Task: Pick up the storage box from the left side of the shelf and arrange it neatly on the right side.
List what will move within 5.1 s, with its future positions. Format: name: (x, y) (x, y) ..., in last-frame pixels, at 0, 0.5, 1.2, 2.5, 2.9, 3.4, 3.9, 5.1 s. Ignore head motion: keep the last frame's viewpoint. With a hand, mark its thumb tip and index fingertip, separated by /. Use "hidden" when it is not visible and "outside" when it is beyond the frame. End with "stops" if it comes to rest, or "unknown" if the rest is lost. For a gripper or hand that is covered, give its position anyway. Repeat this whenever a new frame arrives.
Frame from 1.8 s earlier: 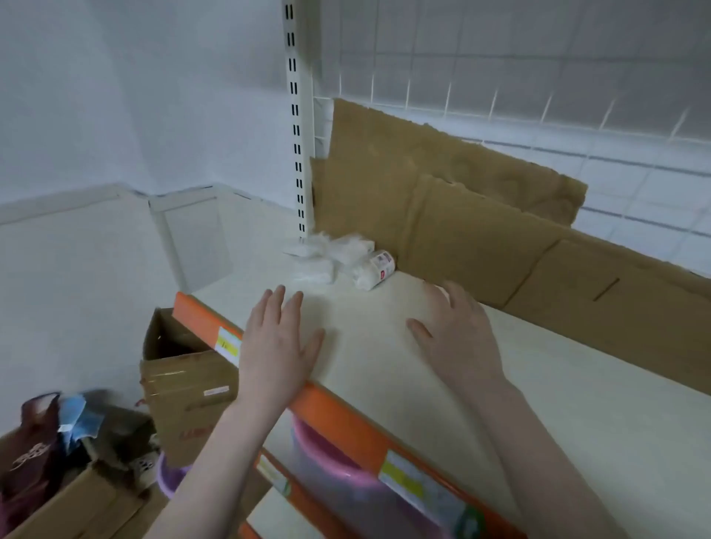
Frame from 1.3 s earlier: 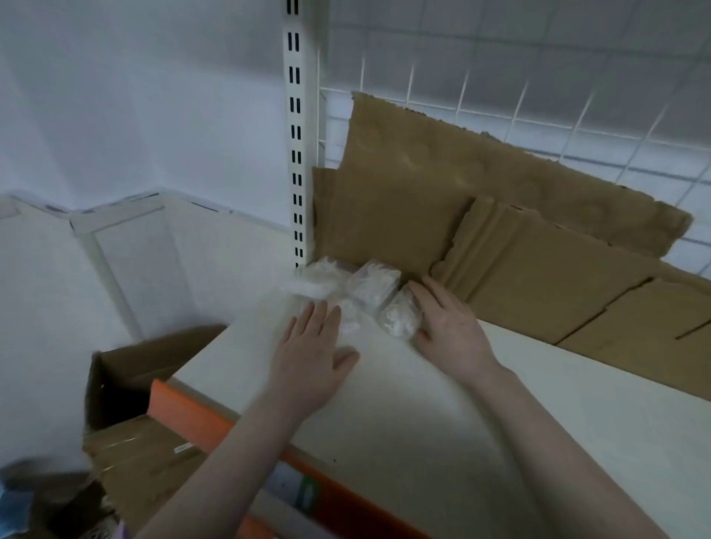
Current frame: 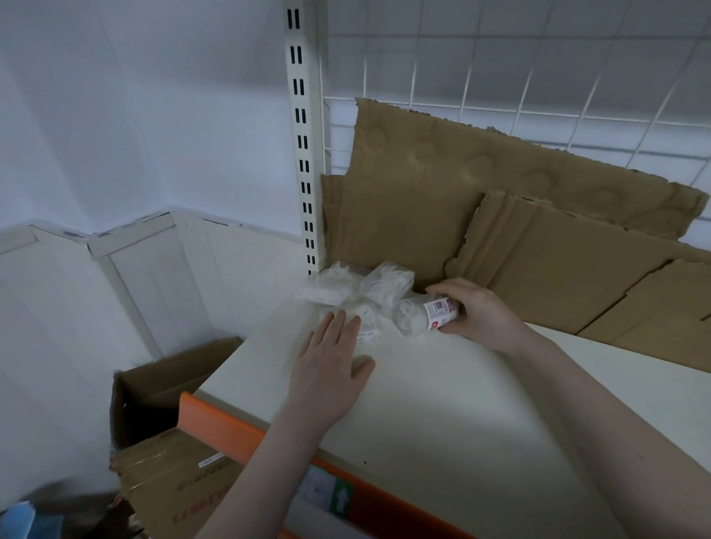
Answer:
clear round container with label: (425, 315) (464, 336) (490, 366) hidden hidden hidden hidden hidden
clear flat box with label: (354, 323) (355, 351) (364, 351) hidden hidden hidden hidden hidden
left hand: (372, 349)/(357, 303) (365, 390)/(356, 360) (381, 373)/(362, 331) unknown
right hand: (439, 332)/(427, 296) (478, 352)/(469, 312) (481, 372)/(477, 330) unknown

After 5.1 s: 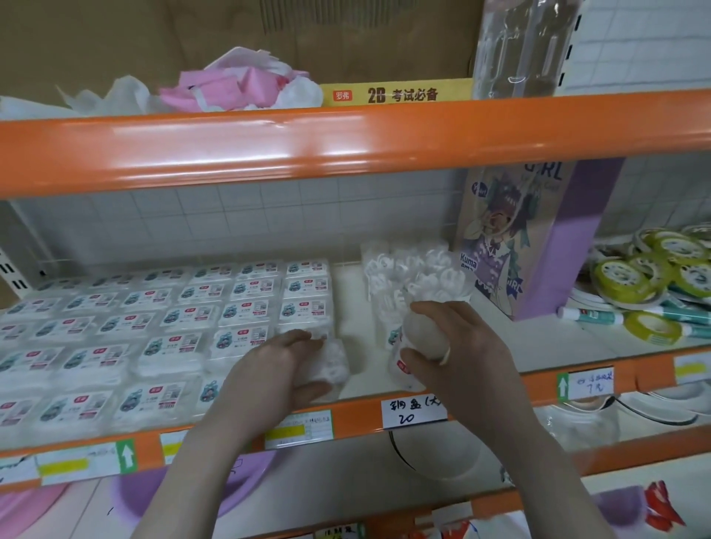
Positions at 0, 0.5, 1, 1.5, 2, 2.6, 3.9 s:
clear round container with label: (419, 349) (414, 353) (418, 349) (415, 349) (420, 355) (425, 356) (500, 334)
clear flat box with label: (322, 363) (301, 357) (307, 341) (309, 351) (304, 361) (311, 358) hidden
left hand: (338, 382)/(327, 336) (310, 335)/(314, 329) (311, 344)/(314, 302) (330, 361)/(313, 318) (295, 391)/(322, 333) (316, 392)/(301, 335) (346, 356)/(331, 334)
right hand: (407, 353)/(410, 308) (401, 357)/(406, 310) (405, 357)/(409, 312) (400, 356)/(404, 310) (407, 361)/(411, 316) (414, 364)/(416, 321) (488, 334)/(494, 293)

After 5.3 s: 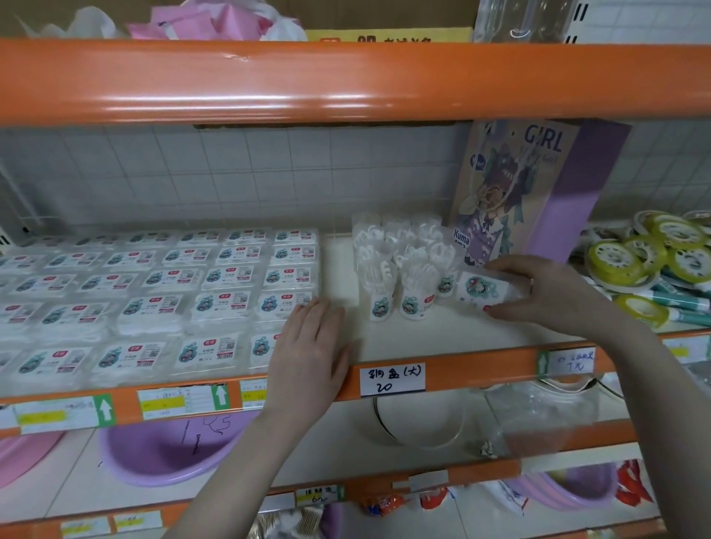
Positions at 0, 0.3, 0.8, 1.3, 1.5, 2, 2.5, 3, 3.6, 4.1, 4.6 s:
clear round container with label: (487, 289) (469, 305) (458, 304) (458, 303) (461, 299) (457, 296) (454, 299) (454, 299) hidden hidden hidden
left hand: (345, 342)/(334, 316) (338, 337)/(328, 314) (329, 337)/(319, 312) (327, 336)/(318, 313) (327, 336)/(317, 314) (328, 337)/(316, 311) (319, 341)/(298, 315) (119, 421)/(88, 386) outside outside outside
right hand: (488, 311)/(480, 271) (474, 322)/(455, 278) (454, 307)/(446, 264) (445, 293)/(472, 280) (458, 290)/(469, 278) (452, 291)/(450, 257) (448, 293)/(457, 268) (257, 385)/(281, 351) outside outside outside

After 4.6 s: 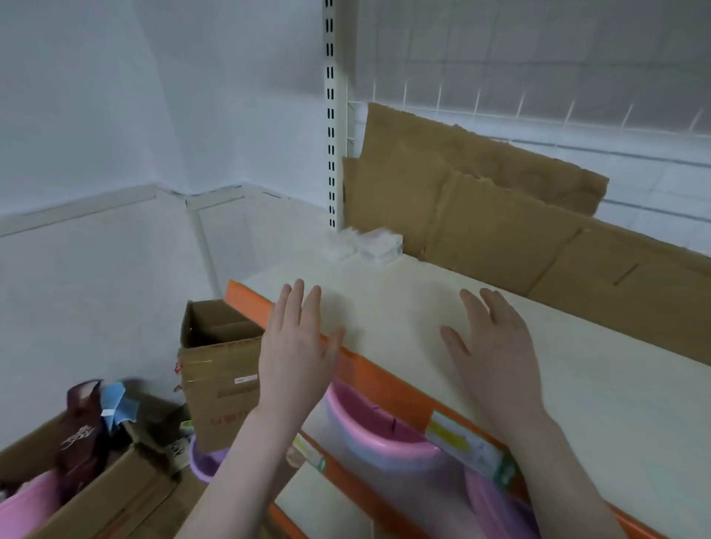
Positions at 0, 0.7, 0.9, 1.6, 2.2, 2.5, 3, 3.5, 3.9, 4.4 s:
clear flat box with label: (381, 246) (381, 246) (381, 246) (378, 248) (383, 251) (393, 258) (448, 313) (678, 515) outside outside
clear flat box with label: (339, 251) (339, 251) (339, 251) (337, 262) (337, 259) (332, 263) (355, 277) (473, 377) outside outside
left hand: (336, 332)/(311, 302) (334, 257)/(335, 230) (335, 258)/(337, 231) (323, 288)/(328, 261) (339, 268)/(346, 242) (337, 272)/(341, 249) (360, 287)/(372, 256) (478, 414)/(499, 358) outside outside
right hand: (449, 327)/(472, 300) (393, 270)/(408, 247) (389, 257)/(395, 234) (369, 255)/(375, 229) (380, 262)/(380, 236) (384, 268)/(396, 244) (428, 318)/(459, 280) (637, 514)/(699, 446) outside outside

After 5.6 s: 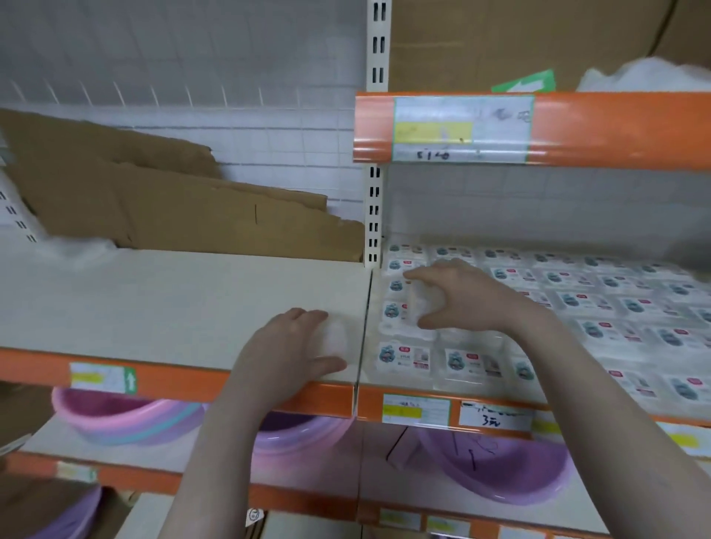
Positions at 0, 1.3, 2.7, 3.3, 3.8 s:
clear flat box with label: (427, 304) (435, 304) (427, 309) (406, 347) (407, 347)
clear flat box with label: (325, 340) (324, 336) (308, 338) stops
left hand: (346, 356)/(330, 305) (345, 350)/(332, 299) (326, 351)/(313, 304) (326, 353)/(319, 305) (322, 357)/(322, 305)
right hand: (415, 319)/(400, 267) (424, 329)/(449, 297) (418, 333)/(413, 286) (398, 375)/(395, 340) (402, 355)/(419, 329)

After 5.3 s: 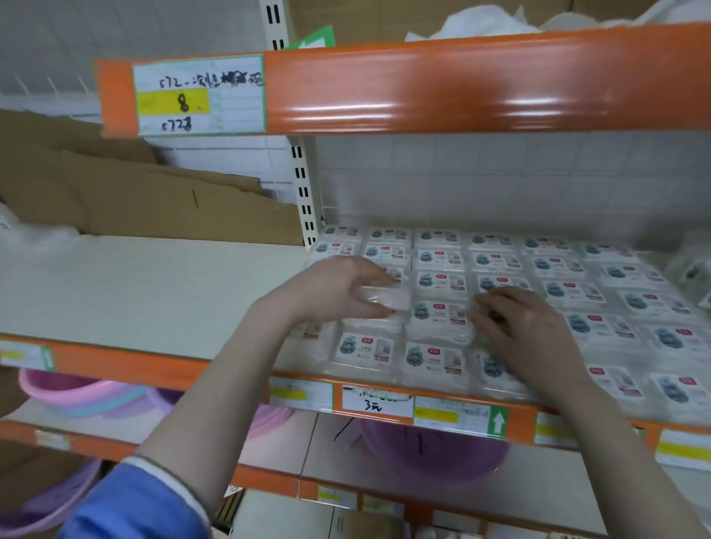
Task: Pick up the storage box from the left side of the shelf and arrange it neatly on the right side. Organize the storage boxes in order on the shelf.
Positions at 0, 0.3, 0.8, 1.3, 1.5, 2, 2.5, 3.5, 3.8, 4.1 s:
clear flat box with label: (381, 297) (374, 303) (382, 284) (381, 287) (379, 290) (381, 303) (370, 337) (367, 332) stops
left hand: (389, 313)/(395, 277) (388, 282)/(394, 274) (381, 296)/(385, 266) (390, 312)/(409, 263) (383, 317)/(400, 272) (391, 333)/(395, 279) (384, 367)/(386, 306) (331, 369)/(317, 329) (172, 380)/(155, 344) outside
right hand: (475, 314)/(480, 307) (473, 311)/(480, 305) (472, 314)/(478, 304) (473, 316)/(477, 303) (474, 315)/(479, 302) (471, 310)/(483, 293) (463, 321)/(473, 313) (443, 343)/(459, 316) (305, 357)/(334, 326) (91, 385)/(141, 346)

